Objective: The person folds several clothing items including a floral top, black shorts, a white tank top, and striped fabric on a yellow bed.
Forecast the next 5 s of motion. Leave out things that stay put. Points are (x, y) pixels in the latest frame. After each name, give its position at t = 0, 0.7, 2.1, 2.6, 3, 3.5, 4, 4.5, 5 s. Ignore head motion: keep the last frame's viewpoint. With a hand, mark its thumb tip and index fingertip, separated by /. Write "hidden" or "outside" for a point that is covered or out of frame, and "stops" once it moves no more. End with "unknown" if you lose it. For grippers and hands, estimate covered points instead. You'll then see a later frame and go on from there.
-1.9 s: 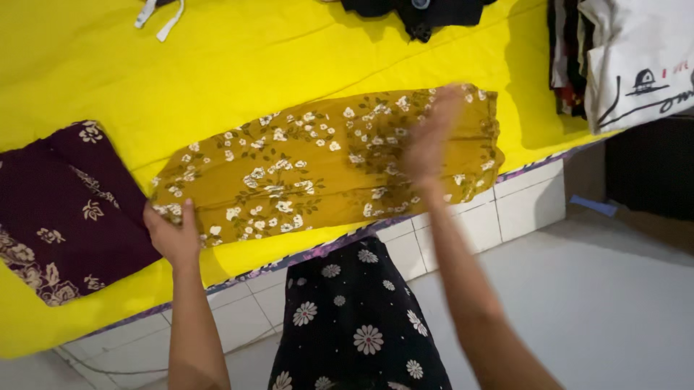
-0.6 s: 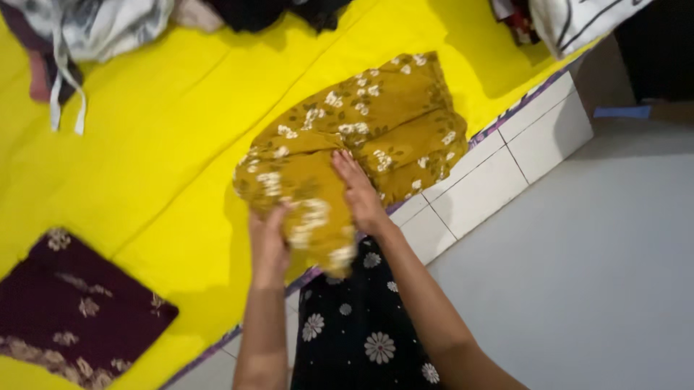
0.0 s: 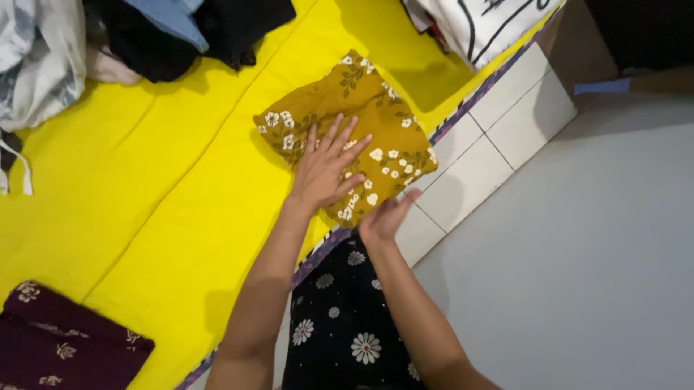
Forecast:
mustard floral garment: (349, 135) (299, 150) (250, 142) (70, 172) outside outside stops
left hand: (366, 179)/(368, 136) (234, 162)/(230, 153) (210, 169)/(169, 171) outside outside (42, 168)/outside (131, 102)/(92, 64) (109, 80)/(79, 53) (191, 153)/(181, 124)
right hand: (412, 187)/(385, 161) (369, 147)/(373, 131) (260, 144)/(269, 100) (79, 184)/(87, 174) outside (4, 131)/outside outside outside (222, 158)/(205, 127)

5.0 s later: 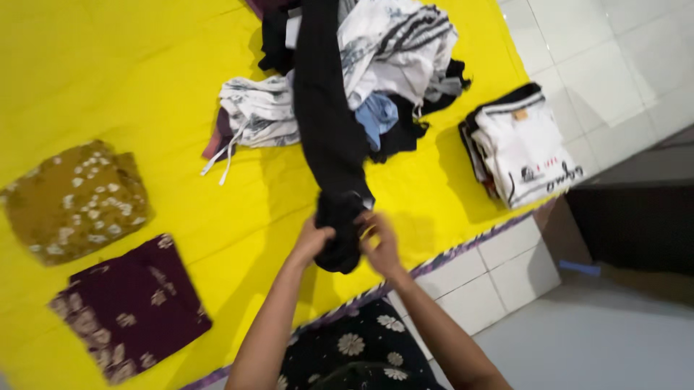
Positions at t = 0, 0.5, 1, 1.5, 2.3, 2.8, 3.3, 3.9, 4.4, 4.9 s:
black pants: (331, 141) (446, 309) outside outside (485, 384) (529, 355) (522, 364) (547, 388) stops
left hand: (330, 231)/(326, 212) outside/(490, 372) outside/(586, 385) (559, 380)/(573, 373) outside (470, 284)/(477, 277) (470, 319)/(469, 303) (489, 337)/(514, 349) (473, 319)/(470, 305) (489, 297)/(493, 286)
right hand: (360, 239)/(360, 220) (502, 366)/(499, 362) outside outside outside outside/(605, 384) (601, 388)/(605, 367) outside outside outside

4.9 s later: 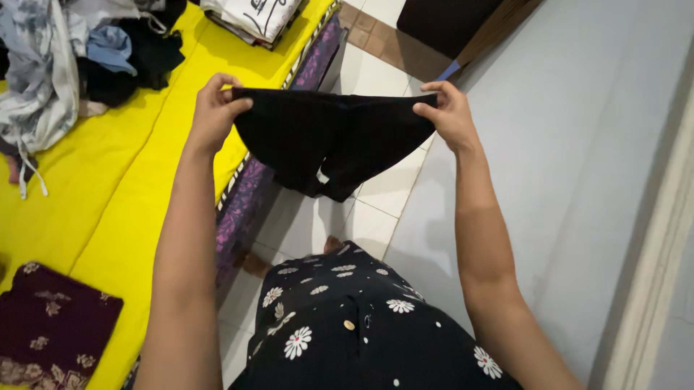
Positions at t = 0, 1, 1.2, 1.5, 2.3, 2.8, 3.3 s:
black pants: (331, 139) (342, 127) (348, 124) (367, 130) (394, 147) (442, 142) (334, 196)
left hand: (248, 104)/(242, 90) (306, 111)/(324, 113) (301, 155)/(294, 143) (314, 195)/(293, 164) (297, 182)/(287, 179) (291, 205)/(287, 200) (298, 181)/(302, 184)
right hand: (418, 106)/(424, 96) (360, 107)/(374, 87) (383, 104)/(389, 77) (418, 104)/(416, 65) (492, 118)/(503, 92) (513, 98)/(526, 53) (394, 167)/(371, 176)

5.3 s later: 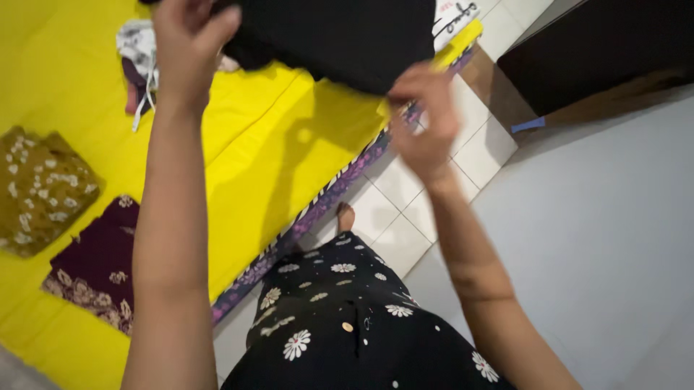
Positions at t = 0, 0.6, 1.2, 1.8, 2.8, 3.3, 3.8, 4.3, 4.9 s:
black pants: (331, 38) (286, 146) (290, 139) (276, 135) (268, 120) (283, 140) (313, 119) (311, 129) (301, 143)
left hand: (232, 23)/outside (247, 233)/(238, 229) (251, 239)/(246, 230) (252, 228)/(242, 201) (193, 194)/(188, 180) (225, 194)/(223, 181) (310, 149)/(301, 125) (279, 127)/(269, 133) (275, 173)/(266, 165)
right hand: (397, 99)/(398, 91) (340, 148)/(337, 149) (362, 138)/(369, 143) (345, 95)/(365, 86) (353, 85)/(360, 72) (270, 170)/(265, 146) (362, 143)/(341, 135) (342, 135)/(367, 134) (322, 155)/(334, 139)

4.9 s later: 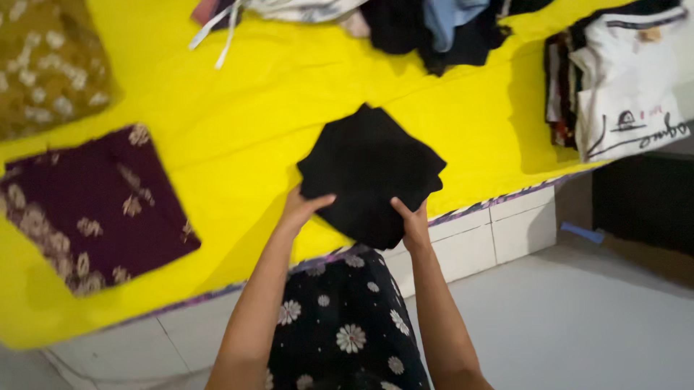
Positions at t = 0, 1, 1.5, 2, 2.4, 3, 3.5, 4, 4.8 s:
black pants: (371, 173) (0, 84) outside stops
white tie-dye drawstring pants: (298, 11) (298, 11) (298, 11) outside (342, 24) (454, 231) (504, 321) (538, 327) (554, 326)
left hand: (332, 199)/(318, 180) outside (65, 160)/outside (217, 121)/(186, 82) (320, 197)/(317, 138) (488, 332)/(503, 309) outside/(563, 359) (527, 271)/(539, 267) (547, 280)/(581, 256)
right hand: (397, 201)/(412, 185) outside (141, 64)/(149, 23) (258, 61)/(241, 37) (326, 167)/(325, 148) (542, 316)/(508, 267) outside/(593, 376) (629, 388)/(643, 381) outside

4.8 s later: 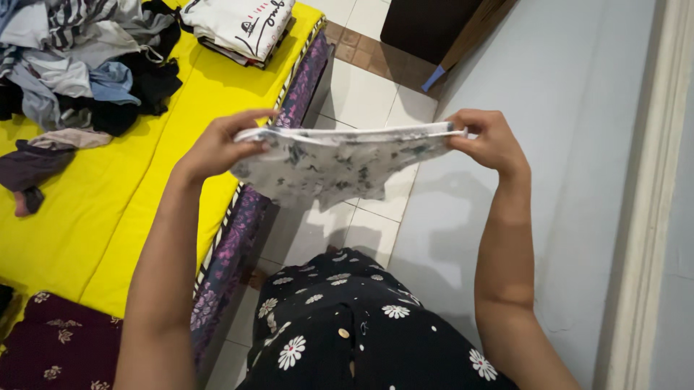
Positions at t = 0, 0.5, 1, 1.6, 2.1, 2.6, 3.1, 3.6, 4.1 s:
white tie-dye drawstring pants: (342, 163) (351, 169) (353, 146) (376, 148) (405, 165) (379, 165) (398, 175) (367, 202) (351, 134)
left hand: (267, 150)/(275, 117) (251, 136)/(256, 130) (349, 98)/(347, 65) (330, 197)/(320, 167) (326, 210)/(333, 210) (282, 177)/(288, 161) (271, 208)/(273, 202) (280, 226)/(281, 217) (266, 171)/(289, 172)
right hand: (453, 142)/(453, 137) (457, 142)/(449, 135) (375, 112)/(375, 101) (407, 119)/(422, 114) (464, 101)/(478, 102) (487, 117)/(497, 113) (506, 130)/(522, 119) (452, 160)/(452, 148) (415, 143)/(401, 145)

